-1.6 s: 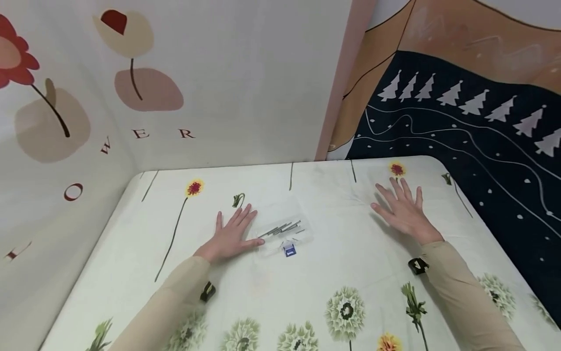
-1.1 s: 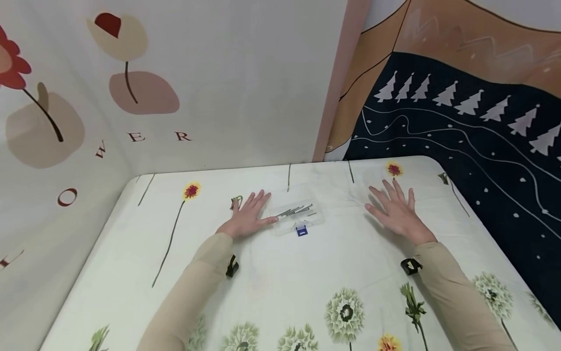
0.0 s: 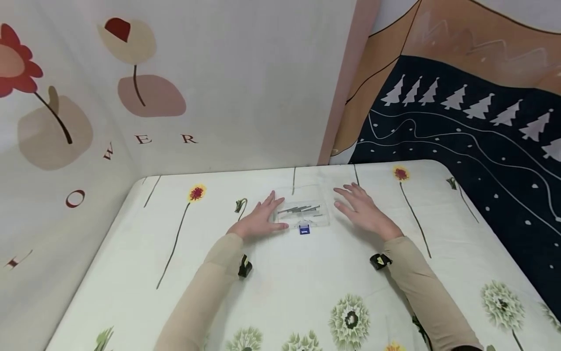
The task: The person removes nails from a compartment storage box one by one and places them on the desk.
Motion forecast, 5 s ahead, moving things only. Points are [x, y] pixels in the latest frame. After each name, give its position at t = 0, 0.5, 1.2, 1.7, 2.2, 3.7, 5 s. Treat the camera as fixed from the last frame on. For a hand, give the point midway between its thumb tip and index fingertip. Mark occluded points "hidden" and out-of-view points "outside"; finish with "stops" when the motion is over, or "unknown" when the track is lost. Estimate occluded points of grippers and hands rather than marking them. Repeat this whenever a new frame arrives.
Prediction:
thin metal nail: hidden hidden hidden hidden hidden [316, 203] [350, 199]
right hand: [328, 196] [309, 201] [294, 209] [293, 211] [295, 213] [308, 205] [344, 200]

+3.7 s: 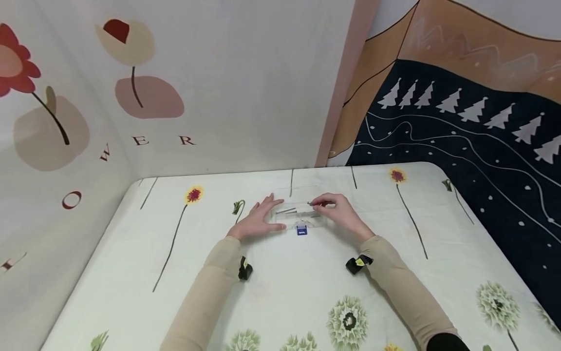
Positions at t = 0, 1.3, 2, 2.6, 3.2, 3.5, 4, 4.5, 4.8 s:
thin metal nail: [314, 204] [348, 201] [363, 203] [365, 208] hidden hidden hidden [367, 209] [367, 209]
right hand: [306, 206] [341, 201] [357, 202] [360, 202] [348, 203] [337, 209] [326, 212] [312, 209] [301, 206]

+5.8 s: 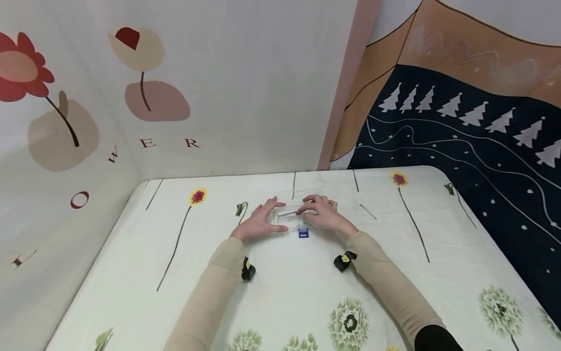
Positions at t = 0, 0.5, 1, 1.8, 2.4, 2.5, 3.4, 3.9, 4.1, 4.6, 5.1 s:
thin metal nail: hidden hidden [309, 210] [309, 207] [329, 205] [330, 205] [358, 199] [371, 201] [373, 202] [373, 210] [373, 210]
right hand: [293, 216] [295, 216] [296, 214] [312, 204] [329, 202] [331, 201] [359, 195] [372, 196] [375, 198] [374, 202] [363, 204]

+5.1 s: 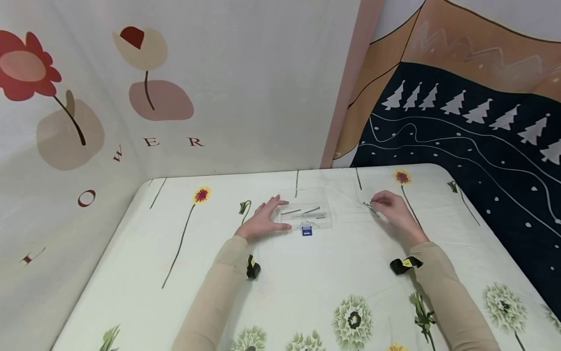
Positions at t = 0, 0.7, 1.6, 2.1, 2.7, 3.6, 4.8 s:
thin metal nail: hidden hidden hidden hidden hidden [318, 210] [341, 206]
right hand: [366, 202] [342, 203] [317, 207] [307, 213] [303, 218] [307, 214] [342, 205]

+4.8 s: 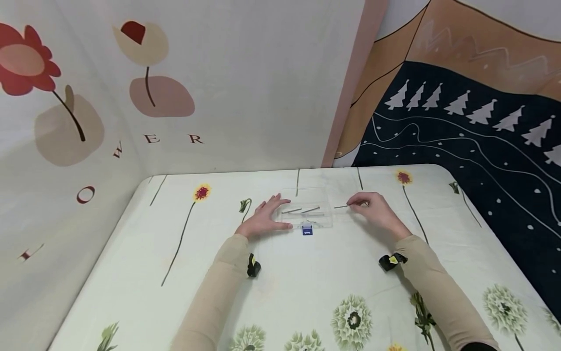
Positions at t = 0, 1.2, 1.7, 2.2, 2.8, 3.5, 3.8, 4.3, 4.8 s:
thin metal nail: [343, 206] [375, 208] [381, 203] [379, 207] stops
right hand: [343, 205] [374, 204] [382, 200] [378, 205] [366, 204] [324, 211] [316, 215] [315, 217] [312, 219]

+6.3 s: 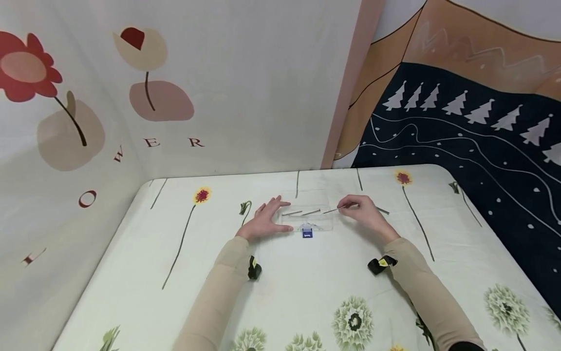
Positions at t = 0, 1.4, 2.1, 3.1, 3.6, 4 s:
thin metal nail: [331, 211] [375, 209] [375, 213] [373, 214] [376, 215] [378, 216]
right hand: [332, 209] [376, 208] [378, 216] [373, 212] [343, 213] [324, 211]

